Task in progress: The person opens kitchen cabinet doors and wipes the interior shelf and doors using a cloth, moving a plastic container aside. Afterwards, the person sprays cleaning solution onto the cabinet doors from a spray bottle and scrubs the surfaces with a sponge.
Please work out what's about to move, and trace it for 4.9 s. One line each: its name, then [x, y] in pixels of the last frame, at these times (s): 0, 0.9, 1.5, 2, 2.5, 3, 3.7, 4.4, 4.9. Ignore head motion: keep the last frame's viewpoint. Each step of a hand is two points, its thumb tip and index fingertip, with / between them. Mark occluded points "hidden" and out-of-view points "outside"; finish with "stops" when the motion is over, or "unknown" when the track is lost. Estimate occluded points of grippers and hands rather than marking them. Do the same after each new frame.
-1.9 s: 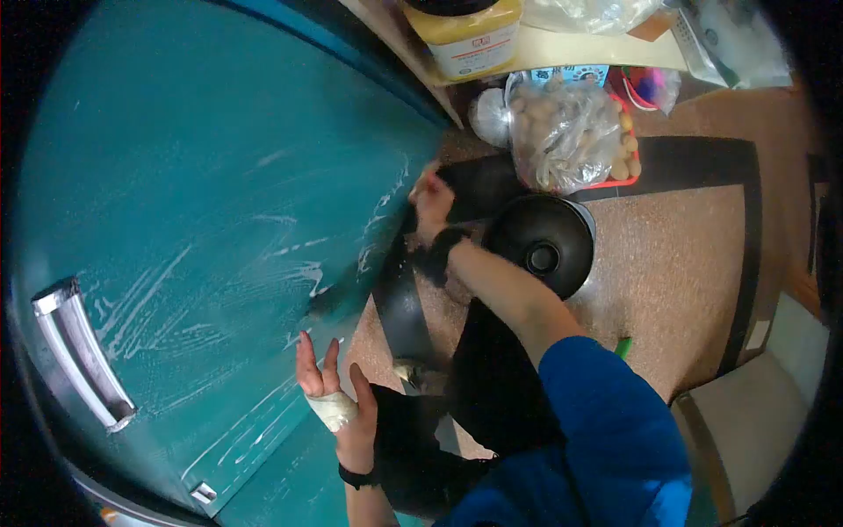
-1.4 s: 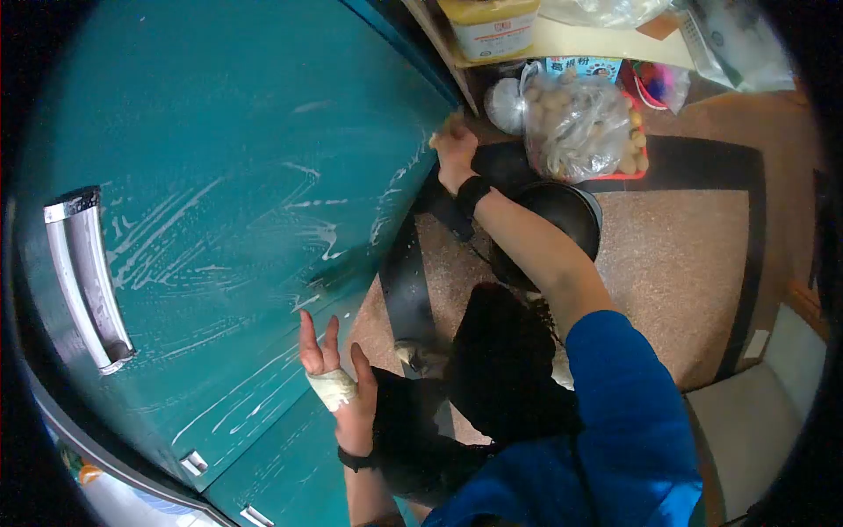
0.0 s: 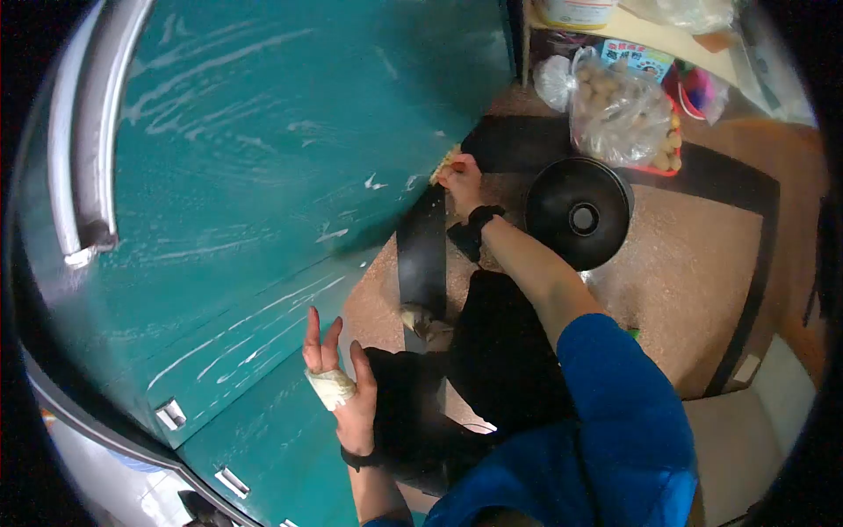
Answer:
yellow loofah sponge: [445, 163] [409, 214] [294, 222] [403, 144] [311, 298] [170, 407] [176, 455] [185, 459] [170, 435]
left hand: [347, 342]/[334, 317] [333, 373]/[319, 355] [328, 413]/[311, 398] [312, 413]/[295, 399] [315, 464]/[298, 455] [306, 480]/[287, 475] [302, 494]/[287, 490] [313, 485]/[298, 483] [308, 486]/[292, 485]
right hand: [441, 163]/[447, 156] [406, 210]/[409, 206] [289, 231]/[298, 212] [393, 144]/[403, 132] [324, 290]/[314, 297] [184, 406]/[177, 411] [188, 454]/[177, 458] [200, 457]/[185, 462] [197, 435]/[175, 442]

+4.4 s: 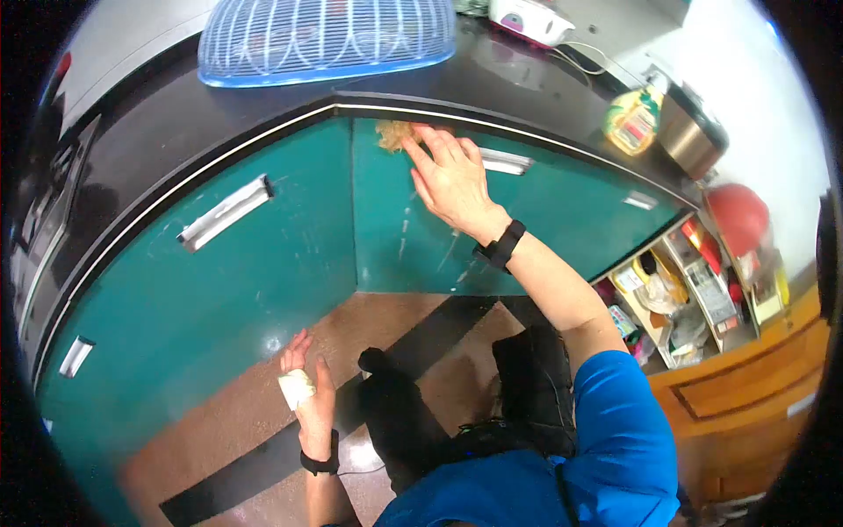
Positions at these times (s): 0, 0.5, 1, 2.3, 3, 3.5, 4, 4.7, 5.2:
yellow loofah sponge: [394, 134] [505, 155] [518, 169] [475, 280] [495, 225] [514, 250] [434, 290] [455, 236] [403, 296]
left hand: [318, 360]/[312, 337] [354, 349]/[353, 324] [386, 334]/[387, 312] [455, 310]/[456, 293] [475, 322]/[478, 301] [473, 326]/[472, 308] [441, 320]/[440, 303] [399, 390]/[396, 366] [351, 369]/[346, 350]
right hand: [421, 168]/[410, 136] [501, 189]/[503, 160] [527, 200]/[523, 174] [474, 278]/[477, 277] [501, 227]/[495, 223] [520, 247]/[514, 248] [434, 288]/[435, 285] [461, 234]/[456, 234] [400, 299]/[398, 296]

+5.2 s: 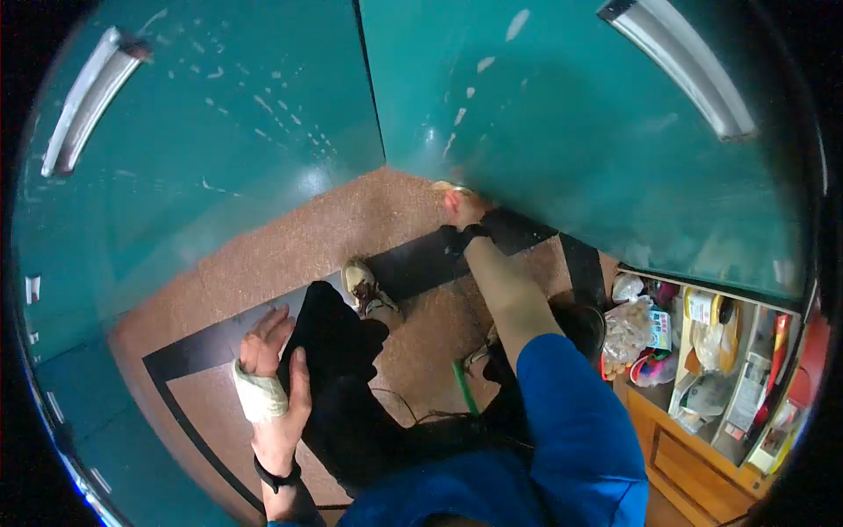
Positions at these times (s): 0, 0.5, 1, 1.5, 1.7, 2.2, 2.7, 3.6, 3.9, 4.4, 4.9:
yellow loofah sponge: [450, 187] [546, 117] [433, 156] [383, 152] [349, 93] [393, 72] [438, 183] [483, 136] [549, 217] [413, 176] [386, 142]
left hand: [292, 352]/[290, 321] [266, 479]/[253, 463] [245, 369]/[237, 345] [238, 329]/[232, 303] [220, 379]/[210, 354] [213, 376]/[202, 356] [244, 333]/[239, 313] [239, 412]/[228, 394] [270, 357]/[264, 333] [250, 320]/[245, 296] [221, 360]/[210, 340]
right hand: [445, 190]/[444, 185] [559, 127]/[556, 116] [438, 157]/[439, 153] [383, 156]/[377, 148] [359, 89]/[348, 80] [406, 74]/[409, 66] [431, 185]/[435, 180] [495, 138]/[492, 132] [543, 211]/[544, 206] [415, 177]/[416, 172] [385, 133]/[388, 129]

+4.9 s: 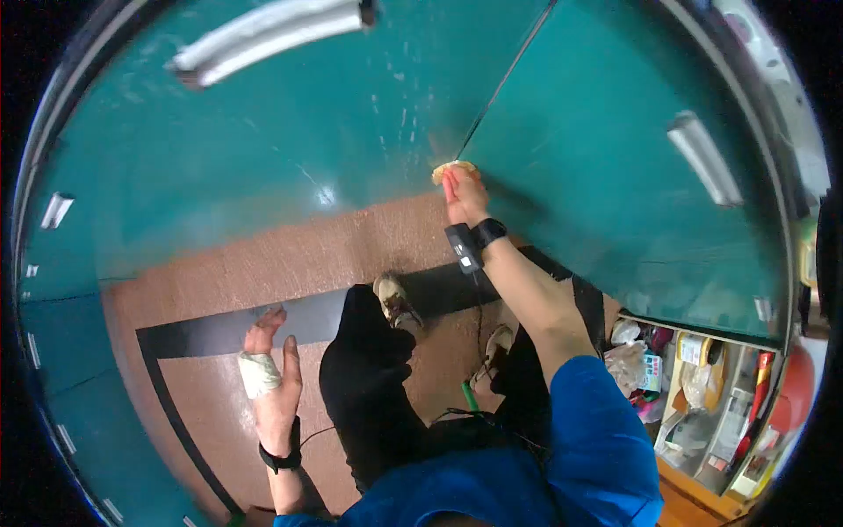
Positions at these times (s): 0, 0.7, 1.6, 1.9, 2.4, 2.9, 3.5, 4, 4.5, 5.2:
yellow loofah sponge: [454, 170] [392, 1] [531, 241] [619, 310] [616, 299] [732, 347] [449, 474] outside [218, 49] [165, 97]
left hand: [286, 337]/[281, 315] [236, 457]/[218, 446] [113, 472]/[109, 449] [204, 497]/[204, 483] outside outside outside/[261, 503] [273, 296]/[275, 291] [287, 315]/[289, 309] [272, 314]/[274, 305]
right hand: [456, 162]/[458, 159] outside [552, 253]/[527, 230] [631, 327]/[615, 299] [630, 300]/[617, 285] [726, 346]/[722, 325] [460, 498]/[415, 444] outside [242, 49]/[226, 42] [175, 110]/[171, 93]

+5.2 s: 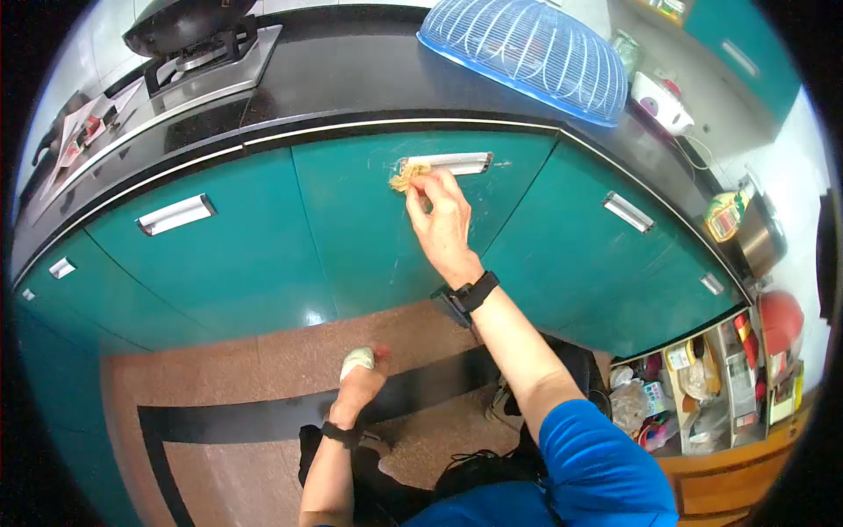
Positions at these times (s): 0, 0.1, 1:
yellow loofah sponge: [408, 177] [418, 178] [362, 147]
right hand: [414, 186]/[416, 176] [429, 188]/[427, 180] [357, 165]/[364, 150]

